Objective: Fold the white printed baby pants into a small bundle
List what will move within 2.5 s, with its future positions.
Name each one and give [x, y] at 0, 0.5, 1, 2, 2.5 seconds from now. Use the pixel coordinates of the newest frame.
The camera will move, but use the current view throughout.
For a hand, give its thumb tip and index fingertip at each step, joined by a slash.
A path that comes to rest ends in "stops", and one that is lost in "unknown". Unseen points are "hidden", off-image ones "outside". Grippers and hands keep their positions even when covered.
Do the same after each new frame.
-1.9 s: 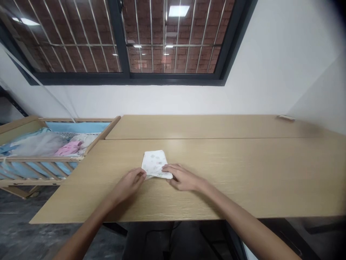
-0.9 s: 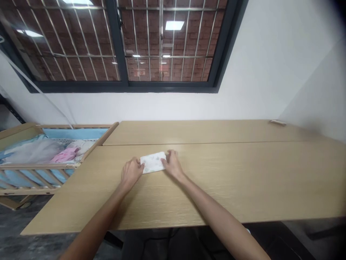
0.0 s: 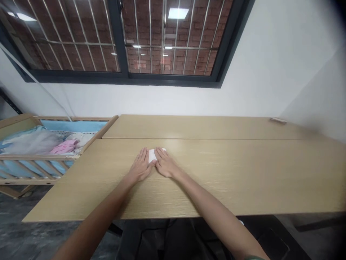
left hand: [154, 161]/[148, 150] [156, 166]/[152, 152] [146, 154]/[148, 150] [160, 169]/[163, 163] [162, 173]/[160, 163]
right hand: [154, 160]/[154, 150] [157, 164]/[156, 150] [161, 151]/[160, 144] [152, 155]/[144, 151] [154, 154]/[149, 149]

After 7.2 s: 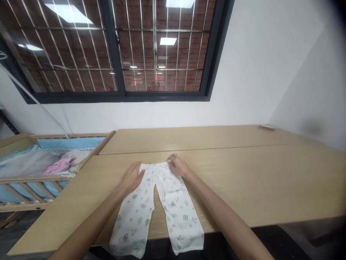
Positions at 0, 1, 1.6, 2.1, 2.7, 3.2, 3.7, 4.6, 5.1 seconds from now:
white printed baby pants: [157, 199] [155, 182] [153, 183] [153, 182] [141, 185] [140, 192] [136, 183] [138, 187] [143, 187]
left hand: [143, 169]/[141, 163] [155, 162]/[153, 158] [198, 215]/[190, 213] [189, 206]/[187, 218] [143, 207]/[139, 225] [119, 218]/[117, 232] [129, 229]/[133, 215] [127, 236]/[136, 219] [135, 232]/[144, 217]
right hand: [171, 163]/[166, 163] [169, 153]/[169, 148] [168, 151]/[170, 153] [168, 152]/[171, 151] [145, 147]/[147, 144] [138, 154]/[137, 151] [114, 205]/[106, 193] [138, 162]/[135, 156] [144, 156]/[141, 149]

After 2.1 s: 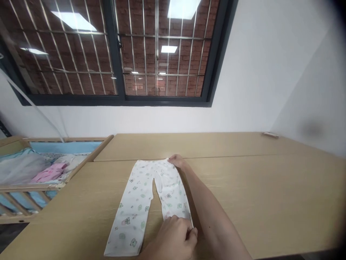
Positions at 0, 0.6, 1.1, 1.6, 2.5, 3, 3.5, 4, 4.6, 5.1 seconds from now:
white printed baby pants: [151, 196] [138, 201] [135, 208] [131, 200] [134, 202] [140, 203] [138, 207] [138, 215] [145, 188] [148, 191]
left hand: [193, 231]/[191, 248] [138, 234]/[132, 258] [109, 244]/outside outside/[126, 243] outside/[129, 247] outside/[139, 245] outside outside/[125, 254] [139, 167]/[139, 167] [140, 183]/[138, 175]
right hand: [168, 161]/[172, 160] [144, 155]/[146, 151] [135, 162]/[135, 159] [103, 231]/[94, 213] [135, 172]/[133, 165] [142, 165]/[139, 157] outside/[141, 249] [155, 255]/[145, 251] [153, 168]/[154, 168] [150, 169]/[150, 162]

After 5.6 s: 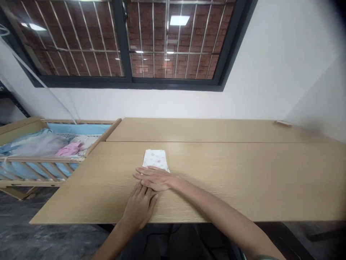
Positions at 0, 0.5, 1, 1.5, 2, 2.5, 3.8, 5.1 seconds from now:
white printed baby pants: [155, 163] [155, 170] [155, 168] [156, 173] [156, 170] [157, 169] [156, 169] [158, 164]
left hand: [156, 195]/[154, 186] [155, 194]/[153, 180] [143, 188]/[149, 182] [142, 184]/[145, 182] [148, 173]/[146, 174] [146, 167]/[142, 164] [153, 178]/[152, 164] [168, 192]/[165, 182]
right hand: [141, 183]/[134, 175] [147, 160]/[144, 151] [155, 153]/[153, 145] [168, 197]/[161, 178] [165, 166]/[166, 167] [168, 164]/[172, 155] [164, 179]/[160, 161] [148, 179]/[139, 170]

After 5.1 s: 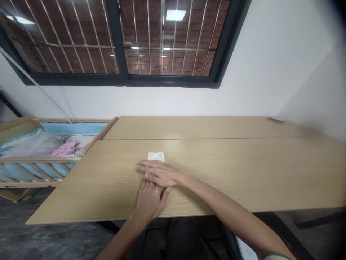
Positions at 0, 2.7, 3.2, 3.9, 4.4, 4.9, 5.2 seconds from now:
white printed baby pants: [156, 161] [73, 252] [76, 250] [159, 188] [163, 188] [162, 176] [161, 171]
right hand: [146, 176]/[137, 168] outside/[77, 247] [105, 218]/[101, 214] [174, 143]/[170, 138] [177, 158]/[172, 156] [174, 148]/[170, 145] [174, 145]/[171, 142]

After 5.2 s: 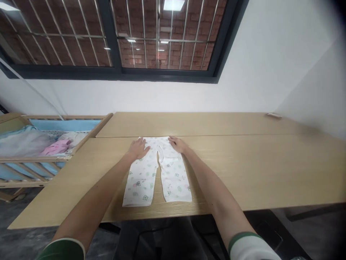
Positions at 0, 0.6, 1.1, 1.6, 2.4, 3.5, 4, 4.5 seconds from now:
white printed baby pants: [157, 169] [157, 168] [156, 168] [150, 166] [142, 173] [142, 169] [145, 171] [142, 171]
left hand: [149, 146]/[146, 140] [196, 200]/[183, 196] [188, 197]/[185, 203] [172, 187]/[171, 199] [123, 198]/[118, 209] [130, 215]/[138, 199] [132, 212]/[142, 197] [125, 216]/[135, 205]
right hand: [171, 142]/[167, 139] [171, 138]/[172, 135] [171, 139]/[173, 137] [165, 129]/[167, 128] [139, 136]/[141, 133] [137, 156]/[134, 148] [142, 141]/[140, 135] [146, 209]/[142, 197]

